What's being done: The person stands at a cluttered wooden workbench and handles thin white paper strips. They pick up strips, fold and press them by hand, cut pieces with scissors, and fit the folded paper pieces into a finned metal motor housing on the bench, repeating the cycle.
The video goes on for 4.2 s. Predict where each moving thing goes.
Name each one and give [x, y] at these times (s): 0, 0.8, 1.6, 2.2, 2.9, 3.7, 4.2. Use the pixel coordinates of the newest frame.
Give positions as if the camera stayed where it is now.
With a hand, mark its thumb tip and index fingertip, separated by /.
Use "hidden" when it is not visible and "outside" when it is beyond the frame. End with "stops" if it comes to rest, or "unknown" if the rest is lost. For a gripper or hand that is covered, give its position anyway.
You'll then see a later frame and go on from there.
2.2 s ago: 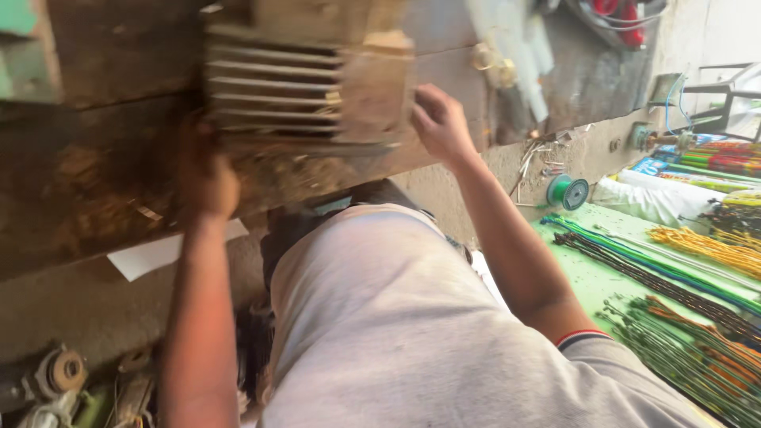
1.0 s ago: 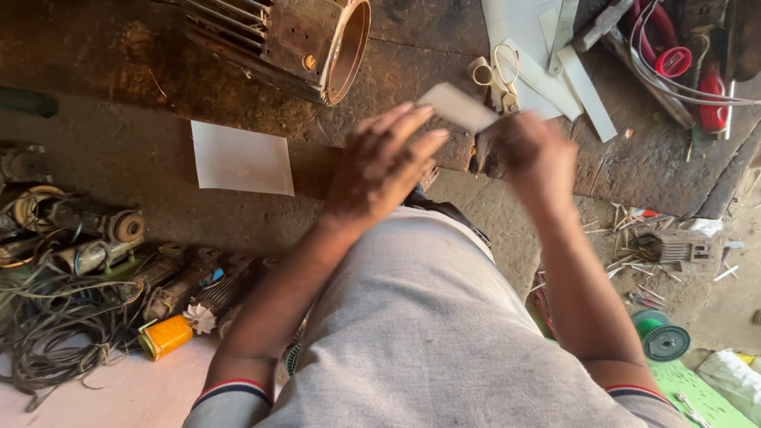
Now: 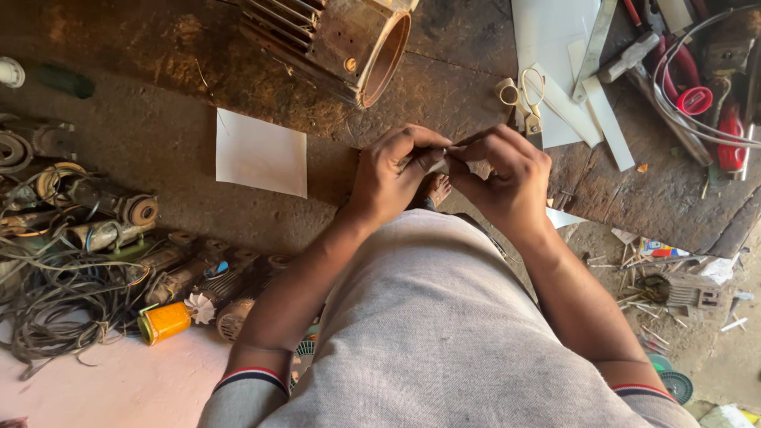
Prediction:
brass-handled scissors: [528, 109] [528, 109] [528, 109] [528, 109] [528, 109] [538, 114] [508, 156]
white paper strip: [448, 151] [439, 158] [441, 161] [444, 163] [446, 175] [425, 92] [436, 101]
left hand: [440, 152]/[442, 142] [441, 154]/[434, 145] [444, 171]/[441, 147] [441, 160]/[443, 149] [451, 167]/[449, 154] [462, 134]/[471, 126] [453, 151]/[468, 134]
right hand: [451, 161]/[459, 153] [445, 159]/[454, 154] [457, 163]/[460, 149] [452, 175]/[456, 165] [461, 165]/[466, 160] [528, 127]/[541, 112] [491, 140]/[495, 130]

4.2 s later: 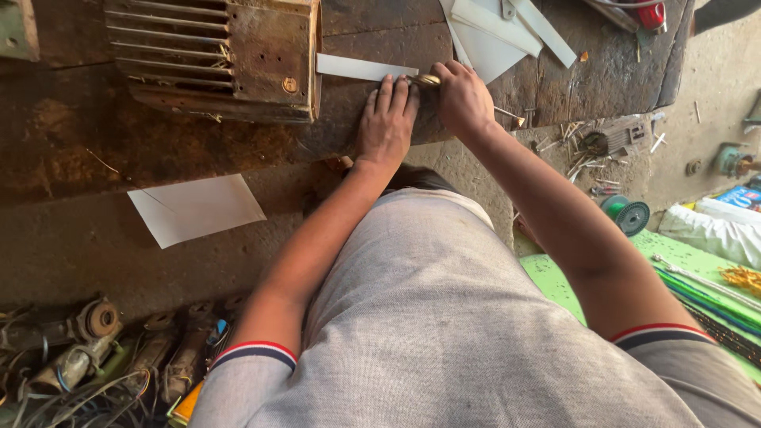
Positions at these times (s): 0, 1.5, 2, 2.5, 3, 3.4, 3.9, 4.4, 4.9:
brass-handled scissors: [458, 93] [477, 75] [454, 95] [456, 88] [470, 42] [471, 52] stops
white paper strip: [366, 69] [415, 104] [366, 55] [365, 57] [367, 79] [369, 101] [336, 93] [308, 86] [307, 88]
left hand: [405, 112]/[412, 88] [438, 35]/[434, 26] [399, 111]/[410, 82] [405, 103]/[410, 89] [404, 56]/[413, 37] [334, 102]/[327, 88] [278, 167]/[255, 157] [279, 173]/[256, 162] [260, 173]/[240, 164]
right hand: [436, 85]/[435, 73] [460, 62]/[471, 48] [426, 81]/[435, 73] [432, 74]/[437, 65] [430, 76]/[445, 27] [359, 118]/[348, 87] [296, 91]/[294, 78] [307, 96]/[310, 75] [318, 96]/[316, 83]

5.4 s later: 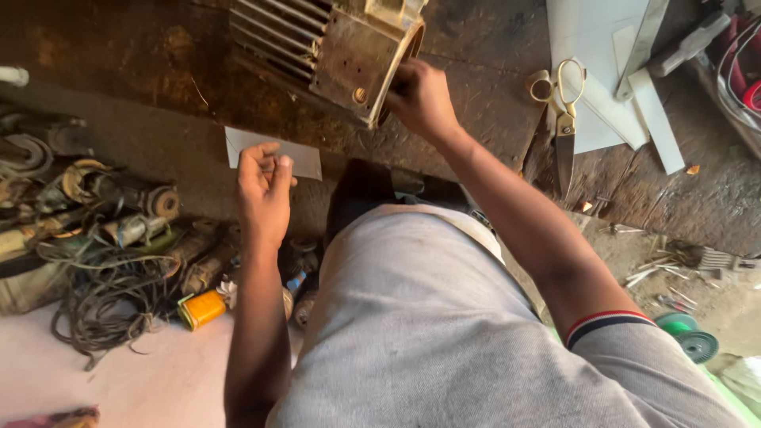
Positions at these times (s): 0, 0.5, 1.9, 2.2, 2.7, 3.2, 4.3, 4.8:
finned metal motor housing: [327, 53] [395, 48] [341, 41] [314, 31] [321, 37] [334, 45] [268, 77] [271, 79]
white paper strip: [656, 121] [656, 121] [656, 121] [648, 113] [659, 89] [611, 207] [538, 140] [556, 122]
left hand: [285, 156]/[277, 145] [254, 83]/[251, 76] [271, 40]/[280, 28] [243, 44]/[257, 31] unknown
right hand: [385, 92]/[389, 79] [462, 120]/[454, 109] [492, 127]/[497, 117] [625, 133]/[653, 120] [672, 127]/[675, 127] [619, 215]/[625, 214] [526, 141]/[535, 143] [541, 128]/[529, 120]

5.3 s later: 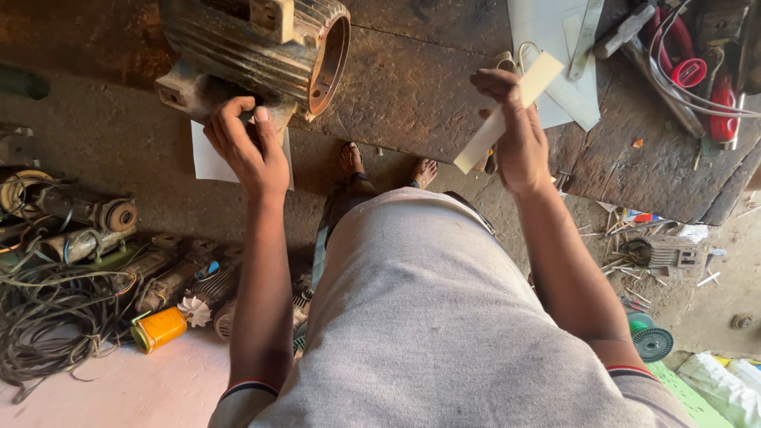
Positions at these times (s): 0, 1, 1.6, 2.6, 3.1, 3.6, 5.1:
finned metal motor housing: [252, 57] [249, 72] stops
brass-handled scissors: [518, 67] [518, 67] [518, 67] [518, 67] [518, 67] [518, 67] [529, 88]
white paper strip: [509, 112] [449, 141] [429, 124] [400, 123] [413, 130] [445, 143] [395, 89]
left hand: [263, 104]/[250, 100] [448, 137]/[443, 121] [439, 119]/[444, 111] [415, 144]/[417, 109] [422, 143]/[431, 121] [452, 135]/[455, 127] [466, 74]/[462, 75]
right hand: [515, 94]/[484, 78] [471, 136]/[463, 121] [452, 135]/[457, 125] [425, 139]/[431, 128] [451, 146]/[460, 135] [460, 152]/[467, 145] [514, 100]/[544, 73]

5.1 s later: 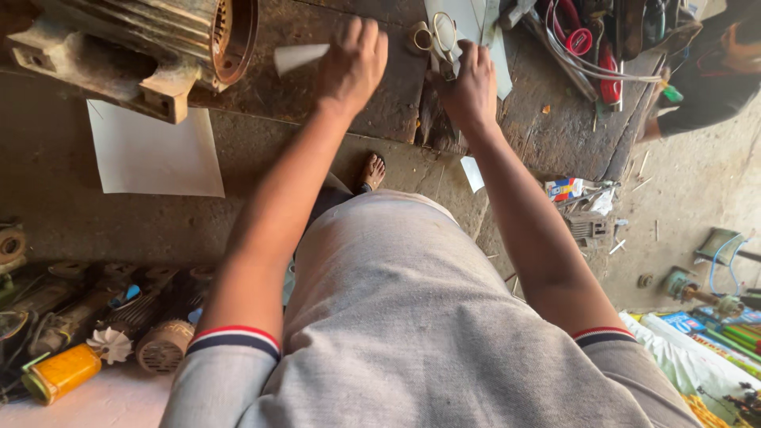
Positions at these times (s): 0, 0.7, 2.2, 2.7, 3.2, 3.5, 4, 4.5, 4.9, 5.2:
brass-handled scissors: [442, 57] [422, 83] [436, 71] [415, 68] [418, 90] [421, 79] [417, 42] [430, 59] stops
white paper strip: [309, 56] [332, 71] hidden [331, 52] [330, 56] [328, 53] [308, 61] [283, 71] [254, 53] hidden
left hand: [382, 45]/[378, 47] [377, 110]/[380, 86] [392, 38]/[386, 40] [395, 94]/[381, 76] [367, 101]/[377, 81] [370, 88]/[378, 78] [358, 47]/[360, 28] [229, 84]/[229, 72] [170, 97]/[167, 89] [158, 99]/[157, 95]
right hand: [432, 73]/[455, 45] [392, 81]/[397, 67] [408, 68]/[414, 53] [397, 64]/[405, 46] [397, 84]/[399, 70] [393, 65]/[398, 50] [394, 59]/[403, 21] [271, 79]/[267, 50] [241, 51]/[243, 40] [236, 52]/[241, 32]

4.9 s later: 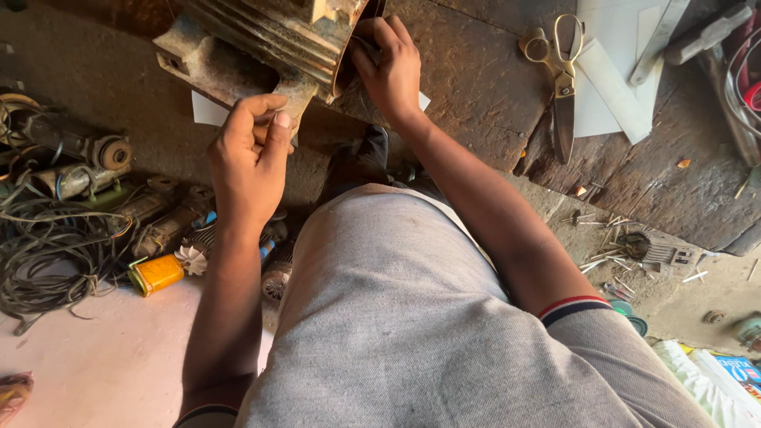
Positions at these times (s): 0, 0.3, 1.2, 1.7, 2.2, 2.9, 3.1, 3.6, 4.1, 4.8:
finned metal motor housing: [271, 50] [271, 50] [271, 50] [269, 61] [362, 57] [327, 6] [331, 5] [350, 10] [377, 50] [272, 13]
left hand: [286, 114]/[283, 102] [274, 112]/[272, 103] [231, 124]/[230, 114] [227, 178]/[227, 167] [161, 36]/[165, 28] outside outside outside [260, 1]/outside [93, 62]/[108, 51]
right hand: [354, 44]/[359, 32] [347, 39]/[357, 19] [358, 51]/[360, 35] [358, 44]/[355, 29] [433, 94]/[433, 86] [453, 99]/[468, 79] [446, 100]/[462, 77] [465, 92]/[472, 74] [461, 127]/[469, 111] [596, 97]/[622, 90]

